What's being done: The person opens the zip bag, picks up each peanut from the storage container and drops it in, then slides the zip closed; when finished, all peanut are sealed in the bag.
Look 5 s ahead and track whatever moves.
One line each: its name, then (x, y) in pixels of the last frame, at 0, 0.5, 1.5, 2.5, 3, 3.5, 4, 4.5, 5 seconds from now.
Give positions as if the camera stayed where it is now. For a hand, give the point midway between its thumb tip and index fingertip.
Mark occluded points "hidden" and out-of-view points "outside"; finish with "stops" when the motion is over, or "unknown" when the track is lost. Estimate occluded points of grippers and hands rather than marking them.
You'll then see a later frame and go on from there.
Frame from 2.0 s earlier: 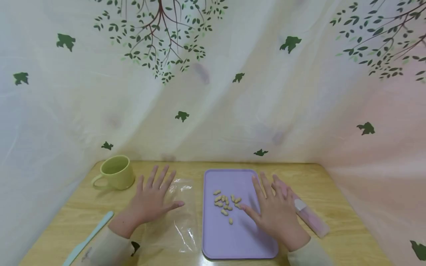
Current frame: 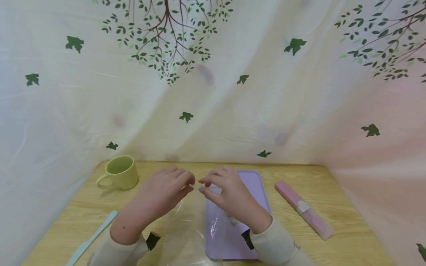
clear plastic zip bag: (183, 225) (185, 216) (188, 207) (189, 205) (187, 205) (186, 196) (179, 184) stops
left hand: (192, 186) (192, 180) (196, 178) (196, 177) (196, 178) (198, 181) (200, 184) (199, 184) (195, 187)

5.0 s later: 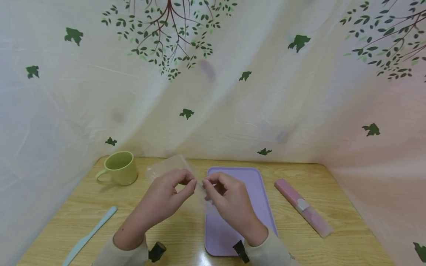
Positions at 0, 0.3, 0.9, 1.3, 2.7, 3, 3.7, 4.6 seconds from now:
clear plastic zip bag: (180, 183) (186, 184) (198, 185) (201, 191) (180, 185) (171, 186) (172, 192) (172, 205)
left hand: (197, 186) (196, 191) (192, 202) (191, 185) (179, 173) (182, 174) (190, 186) (193, 182)
right hand: (205, 182) (216, 172) (232, 163) (227, 172) (188, 218) (192, 212) (198, 210) (243, 180)

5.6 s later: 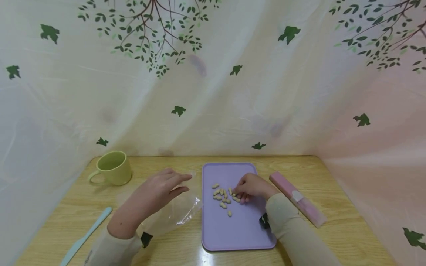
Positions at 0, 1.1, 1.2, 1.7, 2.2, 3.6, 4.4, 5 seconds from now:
clear plastic zip bag: (168, 207) (168, 208) (168, 208) (170, 210) (170, 210) (174, 211) stops
peanut in shell: (235, 194) (223, 179) (219, 181) (200, 197) hidden hidden hidden hidden
peanut in shell: (230, 191) (230, 191) hidden hidden hidden (230, 191) (230, 187) (223, 180)
right hand: (236, 194) (225, 177) (221, 179) (201, 195) (199, 187) (232, 191) (232, 188) (224, 181)

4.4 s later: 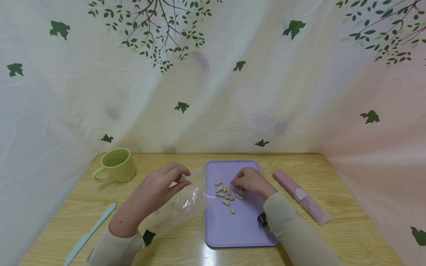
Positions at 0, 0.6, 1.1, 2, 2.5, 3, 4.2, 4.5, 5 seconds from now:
peanut in shell: (232, 184) (225, 177) (210, 185) hidden hidden hidden hidden hidden hidden
peanut in shell: (239, 197) (239, 197) (239, 197) (239, 197) (239, 197) (238, 197) (236, 187) (229, 178) (214, 183)
right hand: (234, 185) (226, 177) (211, 185) (226, 175) (238, 186) (241, 195) (237, 188) (229, 180) (214, 184)

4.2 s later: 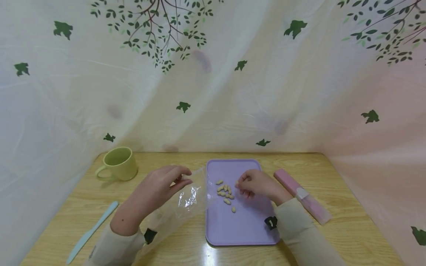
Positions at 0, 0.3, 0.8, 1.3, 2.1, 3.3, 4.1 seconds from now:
peanut in shell: (237, 185) (230, 177) (215, 181) (209, 189) hidden hidden hidden
peanut in shell: (230, 191) (230, 191) (230, 191) (230, 191) (230, 191) (228, 190) (225, 175)
right hand: (238, 187) (230, 179) (215, 183) (210, 188) (229, 176) (230, 191) (225, 176)

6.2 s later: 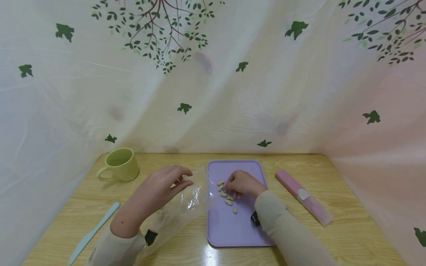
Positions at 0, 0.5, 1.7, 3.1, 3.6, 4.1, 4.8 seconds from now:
peanut in shell: (225, 189) (224, 189) (213, 182) hidden hidden hidden hidden
peanut in shell: (221, 183) (221, 183) hidden (219, 183) (219, 183) (222, 166) (209, 183)
right hand: (227, 190) (225, 190) (215, 181) (221, 182) (221, 185) (224, 168) (211, 184)

